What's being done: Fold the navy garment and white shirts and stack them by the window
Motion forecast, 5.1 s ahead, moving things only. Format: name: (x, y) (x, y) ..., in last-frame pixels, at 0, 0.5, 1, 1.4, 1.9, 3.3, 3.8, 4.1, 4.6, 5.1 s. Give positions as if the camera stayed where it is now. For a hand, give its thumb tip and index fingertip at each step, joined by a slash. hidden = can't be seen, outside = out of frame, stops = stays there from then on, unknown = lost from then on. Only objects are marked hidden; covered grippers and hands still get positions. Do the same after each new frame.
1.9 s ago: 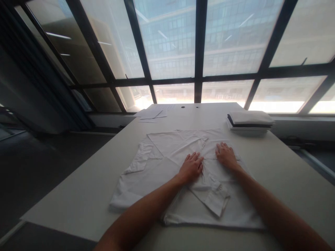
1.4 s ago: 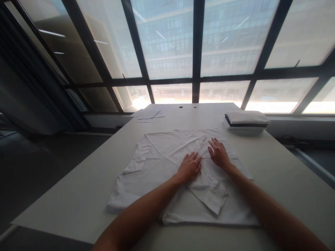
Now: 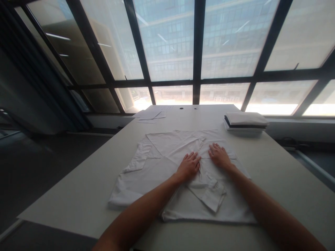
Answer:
white long-sleeved shirt: (183, 166) (183, 166) (183, 166) (183, 166) (183, 166) (183, 168) (184, 170) (184, 169) (185, 167) (185, 158)
left hand: (199, 165)/(201, 158) (201, 168)/(203, 159) (168, 184)/(171, 169) (154, 194)/(157, 179) (178, 230)/(184, 199) (122, 201)/(139, 191) (127, 192)/(132, 190) (131, 185)/(133, 185) (133, 175)/(133, 175) (140, 160)/(137, 160)
right hand: (210, 151)/(210, 145) (210, 151)/(210, 145) (210, 152)/(210, 146) (211, 152)/(210, 147) (211, 152)/(210, 147) (248, 222)/(234, 199) (260, 214)/(242, 204) (254, 215)/(240, 197) (249, 190)/(247, 189) (234, 158)/(234, 160)

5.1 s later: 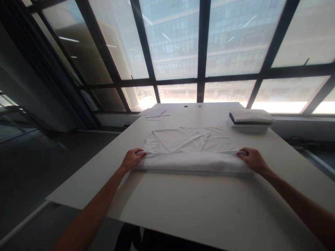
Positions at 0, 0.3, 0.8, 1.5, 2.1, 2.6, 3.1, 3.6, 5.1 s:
white long-sleeved shirt: (191, 151) (190, 150) (189, 148) (189, 148) (189, 148) (189, 148) (189, 148) (189, 148) (194, 160)
left hand: (148, 153)/(145, 153) (147, 153)/(145, 152) (146, 151)/(145, 148) (199, 181)/(200, 165) (185, 162)/(185, 152) (178, 158)/(177, 149) (191, 162)/(193, 153) (195, 173)/(198, 167) (167, 134)/(167, 133)
right hand: (238, 153)/(238, 154) (237, 152)/(238, 155) (238, 149)/(238, 145) (218, 168)/(216, 156) (223, 167)/(221, 158) (215, 165)/(214, 156) (239, 162)/(243, 154) (244, 159)/(244, 158) (221, 135)/(218, 131)

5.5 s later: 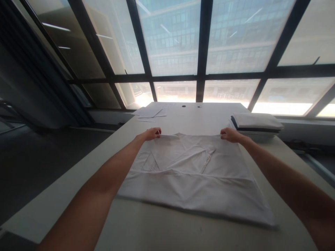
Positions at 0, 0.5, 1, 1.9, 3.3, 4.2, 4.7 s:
white long-sleeved shirt: (191, 172) (188, 174) (190, 180) (186, 181) stops
left hand: (159, 137)/(160, 134) (153, 138)/(157, 135) (145, 162)/(153, 162) (191, 161)/(193, 153) (197, 163)/(196, 152) (164, 155)/(165, 147) (208, 171)/(209, 158)
right hand: (222, 138)/(221, 137) (232, 144)/(230, 143) (244, 173)/(232, 171) (230, 171)/(219, 163) (233, 154)/(235, 148) (235, 153)/(236, 147) (207, 168)/(206, 157)

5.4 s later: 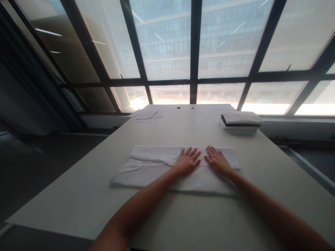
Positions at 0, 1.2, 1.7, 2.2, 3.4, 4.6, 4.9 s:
white long-sleeved shirt: (181, 167) (181, 167) (178, 172) (181, 172) (199, 170) (195, 166) (195, 166)
left hand: (201, 161)/(201, 152) (129, 151)/(127, 151) (136, 160)/(134, 162) (145, 148)/(148, 140) (169, 139)/(170, 143) (180, 140)/(177, 146) (183, 148)/(182, 143)
right hand: (205, 156)/(206, 148) (216, 158)/(214, 150) (216, 158)/(215, 150) (215, 157)/(214, 150) (185, 186)/(179, 171) (175, 189)/(169, 174) (174, 192)/(169, 176)

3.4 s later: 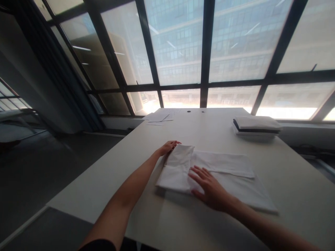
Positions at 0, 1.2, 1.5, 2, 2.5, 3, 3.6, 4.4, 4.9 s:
white long-sleeved shirt: (210, 174) (207, 170) stops
left hand: (179, 141)/(181, 146) (190, 143)/(187, 149) (194, 151)/(193, 146) (179, 152)/(180, 147) (187, 162)/(187, 153) (191, 167)/(193, 156) (185, 162)/(188, 155) (189, 162)/(191, 155) (189, 162)/(191, 155)
right hand: (195, 189)/(189, 174) (185, 191)/(180, 176) (184, 194)/(179, 178) (180, 204)/(174, 183) (186, 185)/(179, 176) (185, 187)/(186, 172) (181, 194)/(181, 174) (229, 155)/(232, 149) (235, 154)/(238, 154)

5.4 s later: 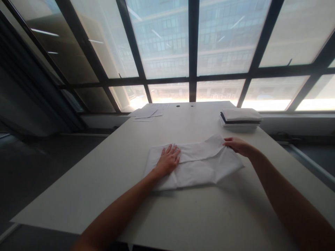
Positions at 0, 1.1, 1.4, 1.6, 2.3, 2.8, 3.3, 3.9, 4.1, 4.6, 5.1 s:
white long-sleeved shirt: (191, 162) (173, 168) (176, 166) (176, 166) (179, 164) (178, 166) (176, 167) (174, 165) (174, 165) (169, 169) (169, 168)
left hand: (178, 158)/(180, 150) (178, 155)/(182, 156) (178, 152)/(181, 148) (182, 144)/(185, 141) (202, 142)/(196, 144) (202, 141)/(195, 145) (194, 146)/(188, 147) (203, 154)/(203, 145) (203, 161)/(205, 151) (205, 192)/(206, 171) (204, 200)/(210, 179)
right hand: (221, 145)/(220, 144) (187, 150)/(183, 147) (195, 153)/(199, 145) (194, 172)/(195, 159) (210, 182)/(204, 168) (216, 183)/(207, 173) (203, 182)/(194, 174) (198, 171)/(191, 174) (198, 149)/(193, 146) (190, 147)/(189, 142) (188, 156)/(182, 150)

